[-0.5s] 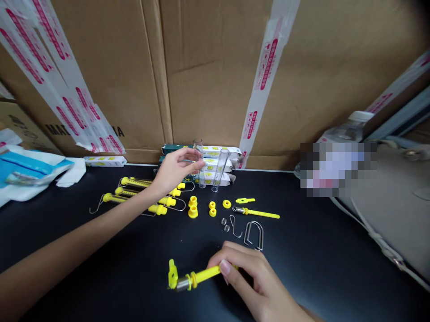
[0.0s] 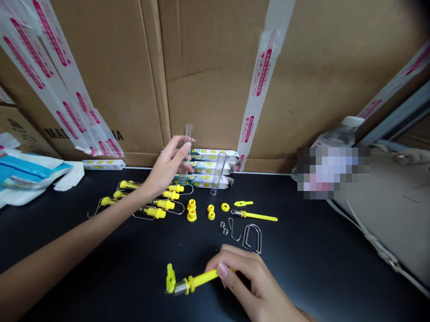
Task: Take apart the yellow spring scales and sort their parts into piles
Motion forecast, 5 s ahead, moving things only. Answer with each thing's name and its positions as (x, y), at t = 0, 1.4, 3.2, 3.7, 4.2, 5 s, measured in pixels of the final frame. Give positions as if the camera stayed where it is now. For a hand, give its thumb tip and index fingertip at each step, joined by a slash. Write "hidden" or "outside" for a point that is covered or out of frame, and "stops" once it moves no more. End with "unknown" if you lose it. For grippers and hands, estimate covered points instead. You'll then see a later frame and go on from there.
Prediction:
yellow rod with spring and end tab: (200, 280) (198, 290) hidden (197, 265) (188, 238) (189, 246)
clear plastic tube: (187, 148) (173, 160) (207, 173) (207, 177) stops
yellow ring cap: hidden hidden hidden (230, 257) (219, 234) (198, 246)
left hand: (190, 145)/(194, 143) (181, 166)/(176, 153) (209, 186)/(209, 176) (182, 170)/(188, 174) (198, 243)/(193, 239) (195, 257)/(195, 241)

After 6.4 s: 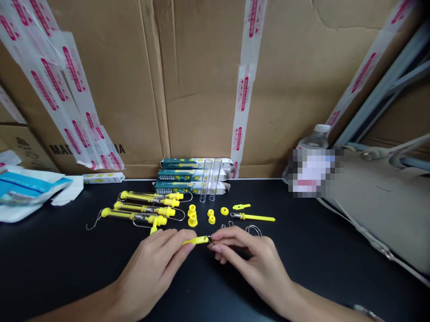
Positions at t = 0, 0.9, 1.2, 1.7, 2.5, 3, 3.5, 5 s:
yellow rod with spring and end tab: (190, 241) (190, 250) (193, 251) (197, 258) (200, 264) (200, 271) (202, 272) (205, 274)
metal S-hook: (212, 241) (198, 253) (200, 252) (201, 262) (204, 269) (206, 275) (206, 276) (211, 277)
left hand: (189, 244)/(198, 240) (203, 263)/(183, 258) (216, 293)/(187, 260) (219, 308)/(190, 271) (209, 282)/(193, 277) (216, 301)/(194, 273) (214, 298)/(189, 278) (205, 287)/(188, 285)
right hand: (216, 248)/(211, 241) (200, 271)/(196, 272) (209, 268)/(203, 272) (201, 285)/(209, 255) (202, 250)/(204, 261) (199, 254)/(206, 265) (198, 251)/(207, 266) (199, 250)/(212, 268)

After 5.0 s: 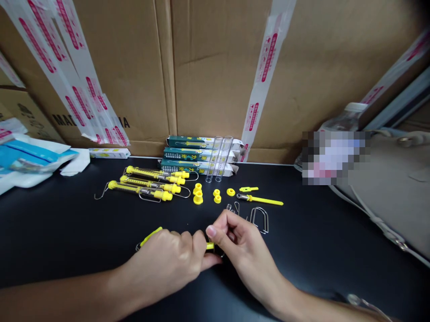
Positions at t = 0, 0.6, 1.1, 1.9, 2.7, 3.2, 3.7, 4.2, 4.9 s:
yellow rod with spring and end tab: (209, 246) (209, 249) (208, 251) (207, 237) (205, 226) (205, 228) (207, 246) (204, 243) (203, 248)
metal S-hook: (216, 249) (214, 249) (228, 232) (244, 212) (244, 221) hidden hidden hidden hidden
small clear clip: (229, 207) (229, 207) (229, 207) (229, 207) (229, 207) (228, 207) (216, 207) (203, 206) hidden
small clear clip: (233, 212) (233, 212) (233, 212) (233, 212) hidden hidden (209, 213) (211, 211) hidden
left hand: (208, 257)/(192, 254) (214, 260)/(192, 254) (207, 256)/(191, 256) (198, 238)/(202, 236) (188, 233)/(209, 214) (190, 234)/(209, 218) (196, 241)/(205, 236) (191, 238)/(202, 234) (193, 242)/(199, 239)
right hand: (206, 224)/(217, 241) (205, 222)/(216, 240) (206, 225)/(215, 242) (238, 197)/(241, 201) (232, 209)/(229, 197) (229, 213)/(221, 206) (211, 215)/(204, 212) (210, 214)/(204, 205) (205, 200)/(206, 201)

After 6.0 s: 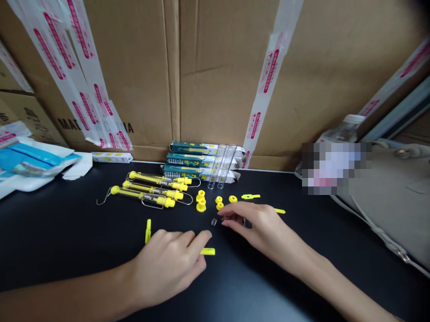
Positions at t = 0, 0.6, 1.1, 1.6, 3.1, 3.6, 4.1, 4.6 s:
yellow rod with spring and end tab: (206, 251) (204, 250) (202, 250) (205, 247) (196, 246) (196, 235) (206, 237) (208, 241)
yellow ring cap: hidden hidden hidden hidden (202, 246) (216, 228) (225, 211) (232, 199)
left hand: (196, 247)/(206, 241) (191, 248)/(207, 230) (192, 248)/(205, 229) (196, 246)/(209, 230) (198, 243)/(216, 216) (205, 231)/(215, 214) (205, 239)/(220, 235) (206, 243)/(222, 241)
right hand: (227, 221)/(219, 219) (219, 222)/(209, 215) (228, 213)/(214, 207) (247, 239)/(240, 216) (203, 254)/(208, 254) (219, 230)/(213, 219) (242, 196)/(233, 196) (236, 199)/(224, 197)

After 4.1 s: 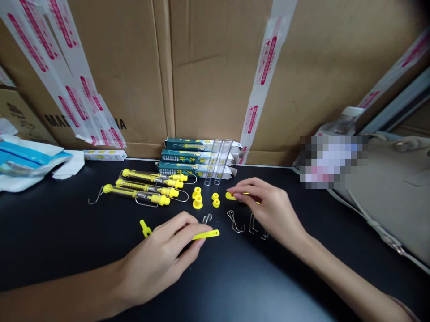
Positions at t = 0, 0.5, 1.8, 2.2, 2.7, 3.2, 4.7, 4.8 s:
yellow rod with spring and end tab: (200, 235) (202, 240) (203, 243) (204, 243) (209, 244) (191, 244) (211, 243) (211, 241)
yellow ring cap: (221, 208) (228, 195) stops
yellow ring cap: (230, 196) (224, 201) (230, 205) stops
yellow rod with spring: hidden hidden (253, 200) (256, 196) (259, 198) (224, 185) (218, 186) (218, 186)
small flat yellow tab: (247, 192) (247, 192) (247, 192) (248, 190) (249, 187) (216, 184) (239, 193) (238, 192)
left hand: (199, 238)/(215, 233) (200, 241)/(217, 239) (200, 245)/(217, 243) (200, 245)/(218, 243) (201, 245)/(219, 242) (206, 253)/(226, 248) (201, 243)/(210, 229) (199, 240)/(210, 228)
right hand: (238, 192)/(228, 193) (232, 196)/(220, 194) (257, 202)/(250, 190) (262, 203)/(264, 202) (265, 200)/(261, 200) (227, 185)/(222, 185) (247, 194)/(238, 192) (246, 193)/(237, 190)

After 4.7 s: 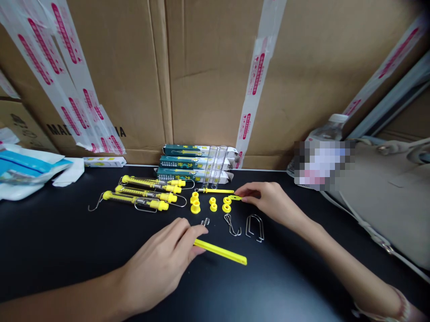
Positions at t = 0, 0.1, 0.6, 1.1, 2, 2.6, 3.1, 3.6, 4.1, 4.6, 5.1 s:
yellow rod with spring and end tab: (208, 247) (209, 244) (208, 243) (210, 248) (207, 246) (207, 243) (206, 243) (204, 232) (200, 238) (213, 227) (202, 252)
small flat yellow tab: (234, 198) (233, 197) (230, 197) (235, 198) (236, 189) (244, 192) (243, 196) stops
left hand: (199, 247)/(207, 233) (196, 244)/(207, 232) (198, 246)/(207, 237) (202, 248)/(204, 249) (201, 245)/(206, 241) (187, 240)/(207, 234) (196, 241)/(205, 245) (197, 235)/(202, 229) (199, 239)/(193, 232) (184, 212)/(182, 202) (195, 226)/(196, 225)
right hand: (243, 198)/(235, 196) (242, 197)/(233, 194) (240, 197)/(233, 195) (245, 198)/(242, 198) (247, 189)/(242, 189) (254, 192)/(250, 194) (254, 194)/(249, 197) (253, 194)/(248, 193) (204, 249)/(189, 229) (212, 226)/(199, 216) (196, 244)/(196, 233)

